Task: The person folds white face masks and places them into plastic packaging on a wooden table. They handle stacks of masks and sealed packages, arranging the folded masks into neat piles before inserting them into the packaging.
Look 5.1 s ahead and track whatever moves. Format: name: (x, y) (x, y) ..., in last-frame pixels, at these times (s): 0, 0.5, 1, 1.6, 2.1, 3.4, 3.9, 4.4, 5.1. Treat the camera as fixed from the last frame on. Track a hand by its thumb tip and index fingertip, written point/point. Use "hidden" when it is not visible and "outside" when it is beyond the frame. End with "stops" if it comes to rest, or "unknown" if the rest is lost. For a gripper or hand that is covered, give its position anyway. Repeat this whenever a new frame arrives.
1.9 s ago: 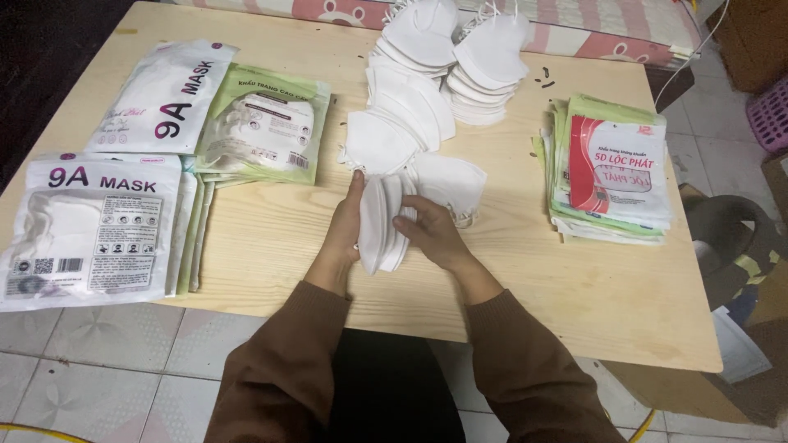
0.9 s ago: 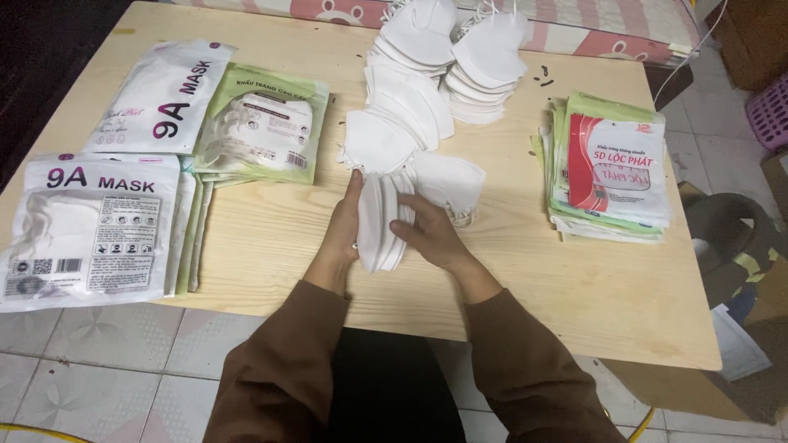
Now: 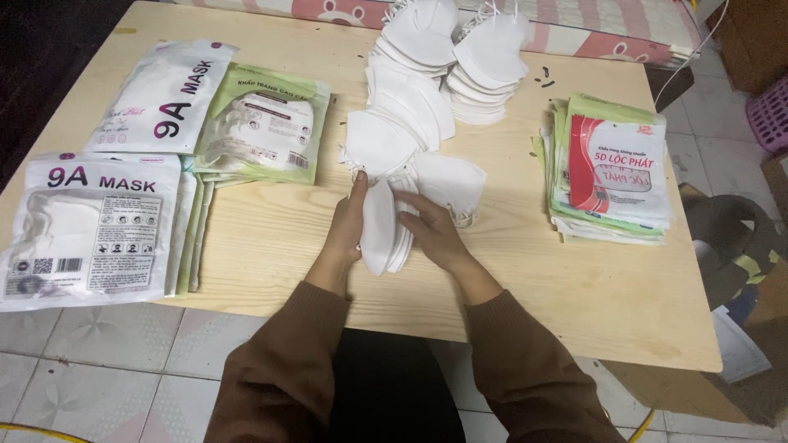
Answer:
bundle of folded white masks: (385, 225) (409, 195) (382, 212) (383, 235) (351, 216) (312, 278) (473, 271) (498, 257) (472, 269)
red and white plastic mask bag: (618, 166) (618, 166) (618, 166) (618, 166) (614, 171) (370, 250) (359, 267) (346, 272) (339, 277)
left hand: (363, 172)/(382, 196) (360, 177)/(373, 180) (373, 228)/(363, 198) (375, 254)/(365, 224) (347, 238)/(320, 216) (304, 303)/(307, 319) (408, 296)/(393, 258) (397, 298)/(383, 258) (373, 289)/(374, 274)
right hand: (401, 213)/(394, 192) (426, 196)/(471, 151) (409, 233)/(417, 183) (390, 251)/(398, 199) (621, 224)/(617, 197) (385, 266)/(365, 252) (475, 287)/(478, 257) (494, 265)/(506, 240) (465, 266)/(480, 240)

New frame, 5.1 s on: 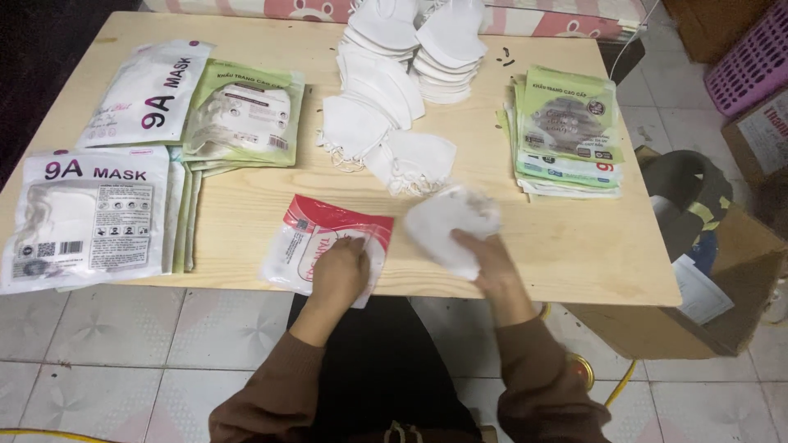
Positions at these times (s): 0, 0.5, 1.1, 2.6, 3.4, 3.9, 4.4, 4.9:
bundle of folded white masks: (451, 229) (393, 238) (386, 251) hidden hidden hidden hidden hidden
red and white plastic mask bag: (329, 247) (328, 252) (323, 253) (375, 287) (342, 262) (306, 243) (77, 126) (166, 96)
left hand: (363, 260)/(363, 247) (364, 245)/(360, 235) (361, 248)/(355, 233) (319, 263)/(294, 244) (324, 258)/(317, 252) (298, 259)/(280, 243) (88, 174)/(82, 140) (204, 134)/(198, 99)
right hand: (443, 224)/(457, 204) (387, 247)/(391, 222) (374, 257)/(383, 240) (384, 255)/(383, 248) (322, 275)/(324, 231) (364, 280)/(362, 248) (377, 263)/(379, 246) (378, 259)/(378, 246)

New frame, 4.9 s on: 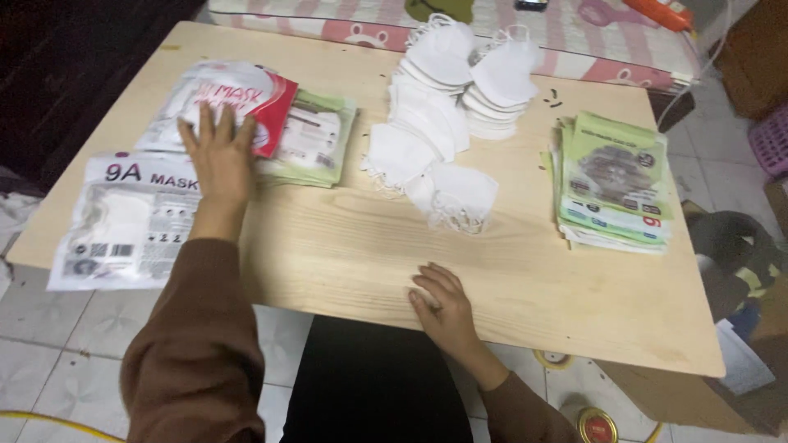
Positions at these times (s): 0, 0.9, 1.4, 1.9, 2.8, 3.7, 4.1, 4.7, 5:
small stack of white masks: (461, 194) (451, 195) (444, 211) (432, 235) (422, 215) (418, 227) (418, 225) (414, 224) (415, 219)
left hand: (253, 149)/(254, 116) (413, 194)/(415, 178) (410, 185)/(420, 176) (414, 210)/(426, 200) (392, 192)/(400, 184) (395, 197)/(401, 193) (402, 195)/(407, 195) (393, 198)/(399, 194) (391, 195)/(399, 189)
right hand: (412, 292)/(413, 278) (460, 193)/(482, 166) (461, 196)/(463, 187) (460, 195)/(486, 166) (451, 200)/(457, 189) (463, 186)/(485, 166) (457, 200)/(475, 180) (478, 188)/(478, 183) (432, 215)/(432, 211)

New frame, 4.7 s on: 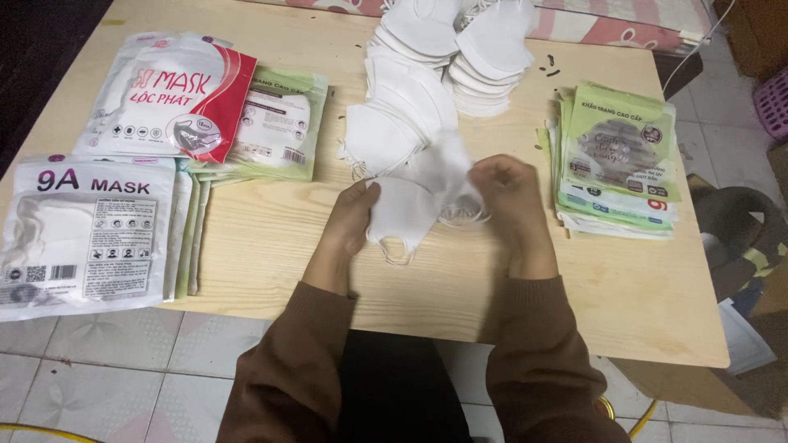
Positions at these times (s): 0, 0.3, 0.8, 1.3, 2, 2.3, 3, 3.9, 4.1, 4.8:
left hand: (378, 187)/(384, 182) (375, 185)/(384, 177) (385, 186)/(389, 182) (382, 188)/(386, 182) (371, 184)/(375, 179) (378, 179)/(388, 176) (379, 189)/(380, 181) (376, 188)/(381, 180) (373, 183)/(382, 178) (400, 202)/(405, 194)
right hand: (469, 176)/(469, 171) (420, 206)/(420, 201) (455, 178)/(453, 172) (469, 179)/(468, 178) (441, 199)/(439, 193) (426, 205)/(426, 201) (451, 187)/(453, 181) (438, 197)/(436, 191) (412, 209)/(416, 206) (427, 186)/(441, 164)

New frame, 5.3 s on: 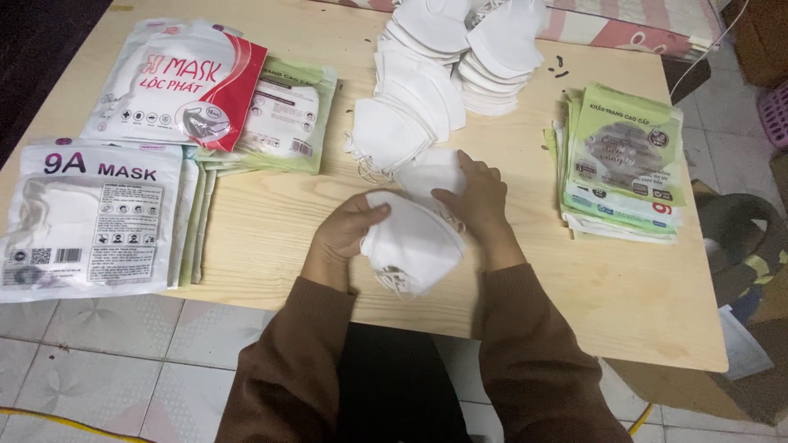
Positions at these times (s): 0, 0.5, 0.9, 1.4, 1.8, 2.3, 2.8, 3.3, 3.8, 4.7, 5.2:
small stack of white masks: (411, 242) (401, 207) (406, 203) (369, 181) (396, 195) (398, 199) (401, 196) (401, 200) (405, 206) (411, 238) (399, 258)
left hand: (396, 206)/(406, 196) (377, 177)/(384, 172) (389, 177)/(390, 171) (350, 161)/(364, 151) (368, 173)/(368, 167) (386, 180)/(381, 169) (375, 175)/(331, 135) (378, 185)/(383, 171) (375, 168)/(390, 169) (409, 205)/(412, 201) (397, 217)/(398, 220)
right hand: (436, 193)/(462, 154) (459, 163)/(460, 163) (431, 178)/(432, 178) (457, 183)/(464, 172) (479, 162)/(477, 160) (415, 200)/(417, 195) (439, 184)/(452, 144) (487, 149)/(514, 140) (424, 182)/(420, 177) (443, 149)/(460, 132) (385, 114)/(446, 54)

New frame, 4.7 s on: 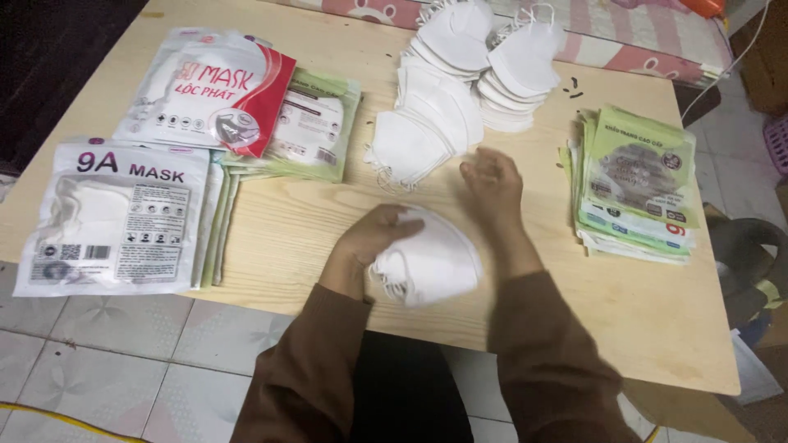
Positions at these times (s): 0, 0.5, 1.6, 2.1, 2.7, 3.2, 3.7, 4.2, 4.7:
small stack of white masks: (427, 258) (416, 278) (420, 266) (422, 255) (421, 255) (423, 258) (423, 266) (424, 268) (429, 260)
fanned pile of white masks: (425, 127) (408, 127) (486, 196) stops
left hand: (427, 226)/(429, 222) (415, 238)/(416, 241) (412, 237)/(412, 236) (400, 224)/(404, 225) (399, 228)/(407, 227) (399, 227)/(410, 227) (411, 236)/(420, 238) (407, 229)/(422, 240) (407, 236)/(417, 228)
right hand: (459, 171)/(476, 155) (403, 135)/(463, 80) (479, 225)/(496, 195) (480, 221)/(491, 202) (493, 214)/(504, 206) (441, 242)/(445, 232) (432, 234)/(433, 227) (430, 235)/(433, 230) (481, 211)/(489, 189)

